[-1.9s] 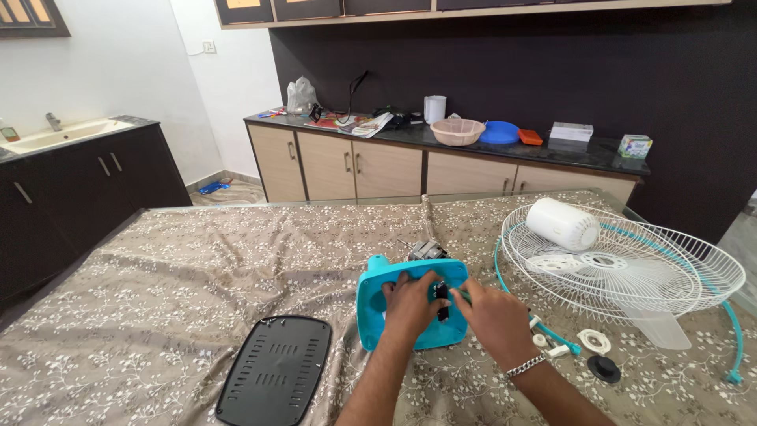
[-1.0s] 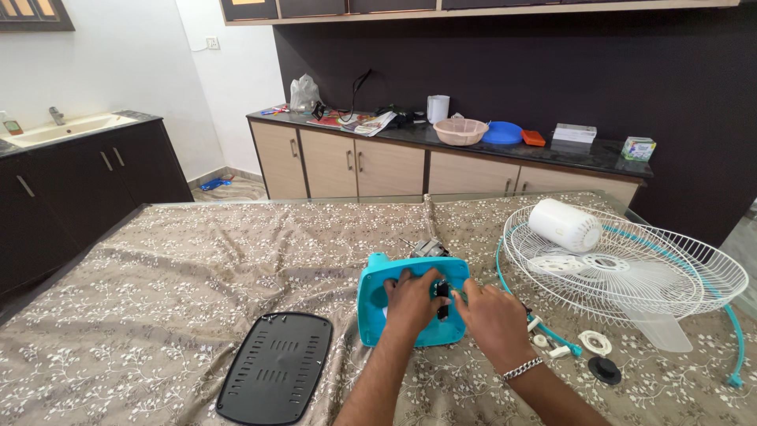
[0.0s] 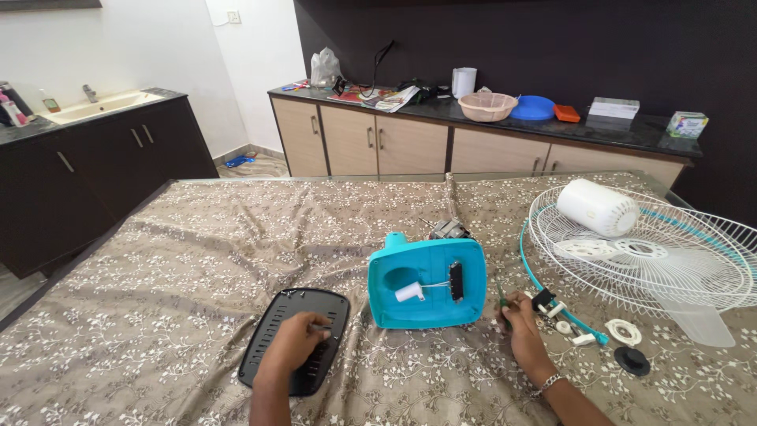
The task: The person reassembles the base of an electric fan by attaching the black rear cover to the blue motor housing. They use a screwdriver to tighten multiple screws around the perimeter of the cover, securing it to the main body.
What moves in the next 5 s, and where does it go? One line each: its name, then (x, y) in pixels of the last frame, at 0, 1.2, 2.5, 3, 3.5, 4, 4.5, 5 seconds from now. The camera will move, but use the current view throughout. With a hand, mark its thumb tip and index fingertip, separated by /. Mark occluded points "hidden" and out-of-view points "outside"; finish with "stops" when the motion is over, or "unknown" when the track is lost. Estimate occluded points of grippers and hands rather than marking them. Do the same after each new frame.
green-handled screwdriver: (504, 303) (492, 322) (486, 317) (490, 314) (481, 307) (479, 305) (477, 308) (474, 310)
left hand: (330, 333)/(328, 322) (473, 320)/(473, 314) (456, 313)/(444, 293) (465, 315)/(455, 301) (462, 311)/(456, 297) (459, 312)/(453, 300) stops
right hand: (505, 304)/(502, 297) (483, 317)/(474, 313) (476, 319)/(474, 311) (480, 314)/(479, 304) (472, 307)/(475, 302) (470, 304)/(472, 296) (470, 310)/(471, 298) (472, 317)/(469, 301)

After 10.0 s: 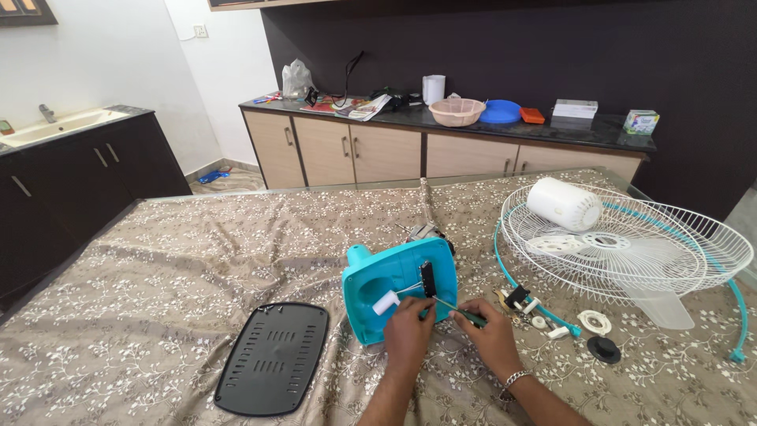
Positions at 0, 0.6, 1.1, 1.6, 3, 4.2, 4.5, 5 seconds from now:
left hand: (434, 307)/(432, 300) (433, 308)/(431, 299) (434, 307)/(430, 301) (434, 308)/(429, 299) (353, 289)/(348, 288) (354, 293)/(355, 286) (356, 293)/(357, 286) (364, 293)/(359, 282)
right hand: (454, 316)/(461, 312) (455, 325)/(462, 318) (452, 329)/(457, 320) (452, 327)/(456, 315) (450, 327)/(453, 316) (453, 334)/(462, 329) (455, 332)/(461, 324) (463, 317)/(469, 309)

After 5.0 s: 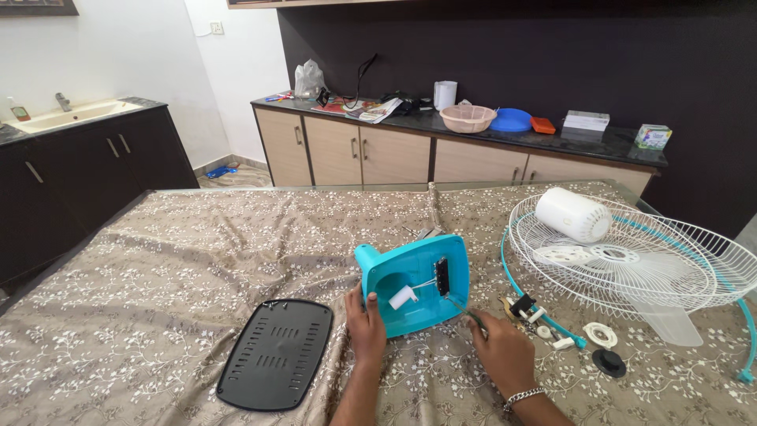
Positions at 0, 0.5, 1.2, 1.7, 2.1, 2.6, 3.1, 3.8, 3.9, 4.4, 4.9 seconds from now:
green-handled screwdriver: (470, 315) (465, 314) (464, 319) (467, 314) (471, 309) (468, 324) (461, 332) (462, 332) (461, 331) (463, 322) (459, 319)
left hand: (371, 293)/(367, 282) (373, 293)/(366, 279) (376, 295)/(372, 284) (390, 295)/(365, 283) (399, 300)/(371, 286) (452, 318)/(445, 295) (447, 314)/(437, 300) (448, 317)/(444, 308) (448, 317)/(446, 309) (447, 317)/(445, 309) (445, 316)/(445, 300)
right hand: (470, 322)/(476, 314) (470, 323)/(477, 326) (468, 324)/(473, 325) (466, 325)/(476, 318) (469, 316)/(473, 310) (464, 331)/(477, 327) (459, 343)/(463, 331) (457, 341)/(464, 330) (458, 341)/(465, 329) (459, 339)/(454, 328) (462, 340)/(452, 326)

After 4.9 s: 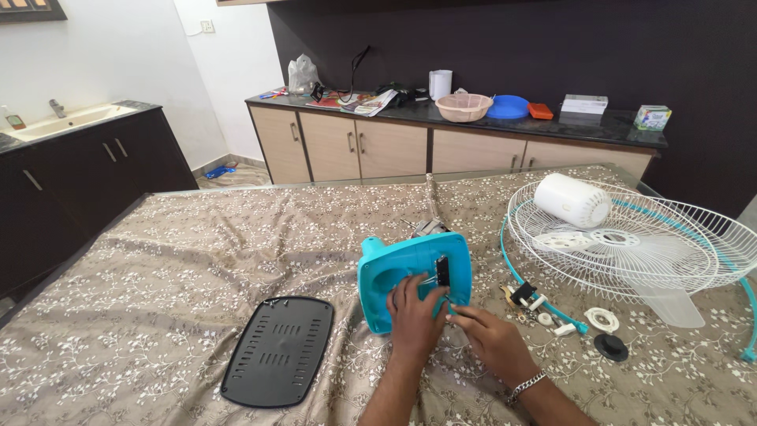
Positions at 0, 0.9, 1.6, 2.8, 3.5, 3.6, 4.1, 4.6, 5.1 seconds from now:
green-handled screwdriver: (459, 310) (467, 311) (467, 312) (466, 312) (465, 298) (460, 295) (467, 300) stops
left hand: (445, 307)/(444, 291) (368, 282)/(360, 271) (383, 288)/(362, 277) (379, 289)/(363, 278) (391, 287)/(368, 275) (393, 286)/(368, 274) (400, 287)/(373, 274) (406, 292)/(377, 274) (409, 294)/(382, 272)
right hand: (462, 330)/(452, 317) (466, 320)/(471, 300) (466, 318)/(469, 310) (463, 319)/(468, 308) (465, 305)/(472, 298) (466, 303)/(471, 295) (470, 301)/(467, 307) (469, 309)/(472, 305) (467, 308)/(469, 305)

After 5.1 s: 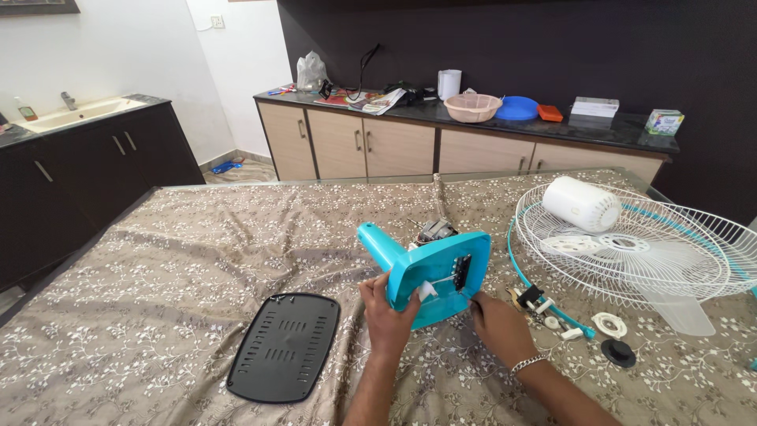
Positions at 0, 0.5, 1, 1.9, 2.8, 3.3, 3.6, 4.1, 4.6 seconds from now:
green-handled screwdriver: (473, 302) (469, 299) (467, 300) (462, 296) (511, 314) (489, 315) (478, 313) (477, 318) (476, 323)
left hand: (417, 291)/(390, 269) (415, 292)/(385, 273) (412, 291)/(382, 276) (413, 290)/(384, 271) (382, 288)/(351, 261) (298, 301)/(274, 286) (293, 299)/(280, 289) (291, 297)/(293, 297) (304, 299)/(304, 294)
right hand: (474, 308)/(476, 304) (469, 305)/(473, 300) (465, 301)/(472, 297) (466, 296)/(463, 308) (505, 324)/(512, 311) (474, 314)/(482, 316) (462, 315)/(473, 319) (461, 318)/(470, 325) (461, 324)/(468, 330)

